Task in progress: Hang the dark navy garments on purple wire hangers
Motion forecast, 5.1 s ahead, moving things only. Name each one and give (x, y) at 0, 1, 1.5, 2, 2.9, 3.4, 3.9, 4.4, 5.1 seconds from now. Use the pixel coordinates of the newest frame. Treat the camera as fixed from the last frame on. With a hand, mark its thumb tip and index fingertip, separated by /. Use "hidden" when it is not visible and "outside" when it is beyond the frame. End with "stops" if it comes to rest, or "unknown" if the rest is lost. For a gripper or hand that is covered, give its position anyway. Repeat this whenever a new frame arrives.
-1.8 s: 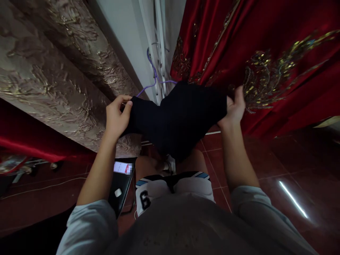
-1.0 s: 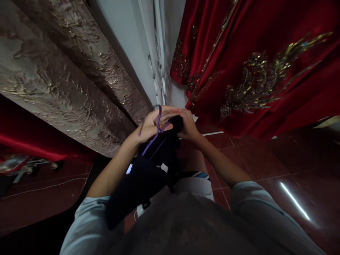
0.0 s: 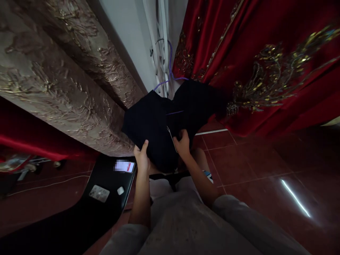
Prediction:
dark navy garment: (167, 122) (171, 116) (175, 124) (179, 114) (172, 137) (169, 129) (192, 123) (185, 116) (164, 151)
purple wire hanger: (170, 91) (170, 91) (170, 91) (170, 91) (170, 91) (179, 92) (174, 88) (173, 87) (166, 135)
left hand: (147, 140)/(142, 137) (178, 144)/(178, 147) (171, 105)/(172, 104) unknown
right hand: (175, 136)/(177, 134) (182, 112)/(182, 119) (175, 106)/(177, 113) (176, 124)/(178, 129) (175, 106)/(171, 103) (184, 115)/(187, 120) unknown

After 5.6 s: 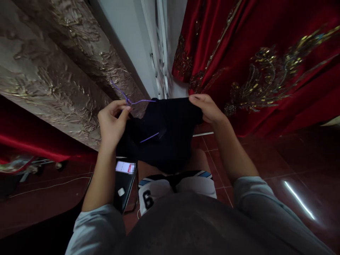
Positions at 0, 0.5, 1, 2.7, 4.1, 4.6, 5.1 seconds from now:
dark navy garment: (167, 131) (175, 122) (172, 117) (181, 123) (178, 124) (177, 124) (184, 113)
purple wire hanger: (135, 115) (164, 93) (160, 95) (160, 95) (166, 95) (161, 95) (162, 89)
left hand: (131, 107)/(129, 101) (160, 132)/(160, 124) (169, 142)/(159, 133) (149, 128)/(150, 133) (140, 109)/(141, 103) (146, 97)/(142, 92) (140, 104)/(139, 105)
right hand: (190, 93)/(188, 102) (231, 84)/(218, 93) (172, 142)/(175, 146) (180, 129)/(178, 135) (210, 100)/(214, 89) unknown

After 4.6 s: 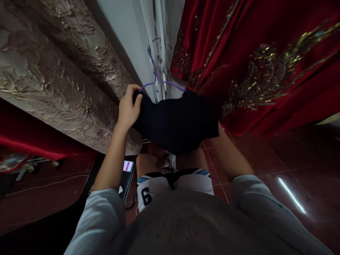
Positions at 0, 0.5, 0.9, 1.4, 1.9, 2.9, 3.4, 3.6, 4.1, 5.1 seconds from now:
dark navy garment: (175, 122) (182, 111) (170, 153) (158, 127) (163, 110) (168, 117) (167, 118) (171, 118) (171, 112) (170, 137)
purple wire hanger: (159, 92) (160, 86) (148, 125) (175, 97) (174, 75) (167, 87) stops
left hand: (144, 94)/(140, 89) (137, 101)/(137, 102) (150, 111)/(152, 110) (135, 120)/(147, 121) (141, 127)/(140, 124) (159, 143)/(152, 135) (175, 134)/(175, 135) (169, 113)/(171, 104) (126, 109)/(128, 114) (163, 144)/(159, 144)

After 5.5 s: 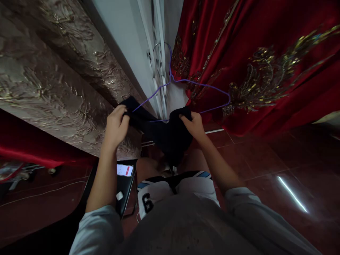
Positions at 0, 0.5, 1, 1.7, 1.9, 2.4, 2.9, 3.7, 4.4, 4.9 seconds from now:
dark navy garment: (167, 133) (177, 123) (178, 122) (182, 116) (177, 128) (159, 168) (164, 130) (170, 117) (171, 121) (172, 122)
purple wire hanger: (173, 96) (164, 93) (167, 93) (172, 80) (168, 92) (162, 146) (136, 108) (160, 96) stops
left hand: (129, 117)/(133, 117) (137, 101)/(140, 99) (143, 95)/(143, 98) (151, 104)/(155, 95) (157, 108)/(161, 96) (162, 158)/(169, 156) (123, 122)/(120, 107) (167, 144)/(157, 139) (170, 146)/(169, 148) (169, 127)/(165, 118)
right hand: (181, 117)/(185, 123) (213, 104)/(214, 103) unknown

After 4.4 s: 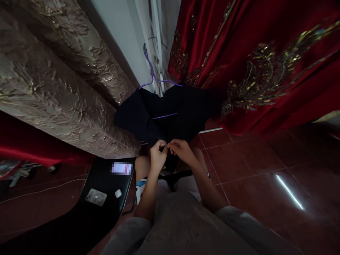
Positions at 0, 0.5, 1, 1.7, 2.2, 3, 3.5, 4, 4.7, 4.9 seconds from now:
dark navy garment: (169, 119) (169, 121) (169, 117) (168, 150) (170, 138) (177, 124) (183, 126) (178, 118) (165, 165) (143, 177)
purple wire hanger: (157, 94) (157, 94) (157, 94) (157, 94) (157, 94) (161, 92) (156, 92) (157, 91) (145, 137) (154, 139)
left hand: (168, 145)/(167, 147) (166, 126)/(163, 117) unknown
right hand: (168, 144)/(168, 147) (168, 103)/(170, 113) (161, 130)/(164, 136) (163, 135)/(158, 134) (179, 110)/(181, 115) (212, 88)/(217, 80) unknown

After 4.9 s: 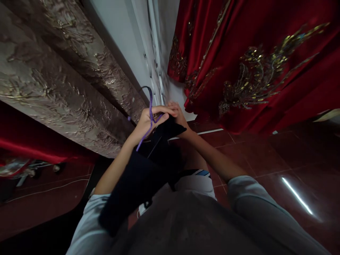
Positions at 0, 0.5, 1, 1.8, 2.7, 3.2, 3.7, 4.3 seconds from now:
dark navy garment: (143, 171) (158, 110) (164, 122) (165, 121) (164, 118) (167, 119) (169, 116) (164, 147)
purple wire hanger: (151, 131) (163, 77) (163, 91) stops
left hand: (171, 116)/(174, 113) (136, 126)/(139, 122) (148, 139)/(143, 135) (144, 144)/(143, 140) (172, 142)/(172, 144) (170, 105)/(171, 104) unknown
right hand: (164, 125)/(165, 106) (187, 98)/(197, 74) (177, 123)/(183, 115) (174, 140)/(174, 144) (168, 105)/(166, 112) (171, 110)/(171, 116) (163, 130)/(163, 134) (164, 132)/(164, 135)

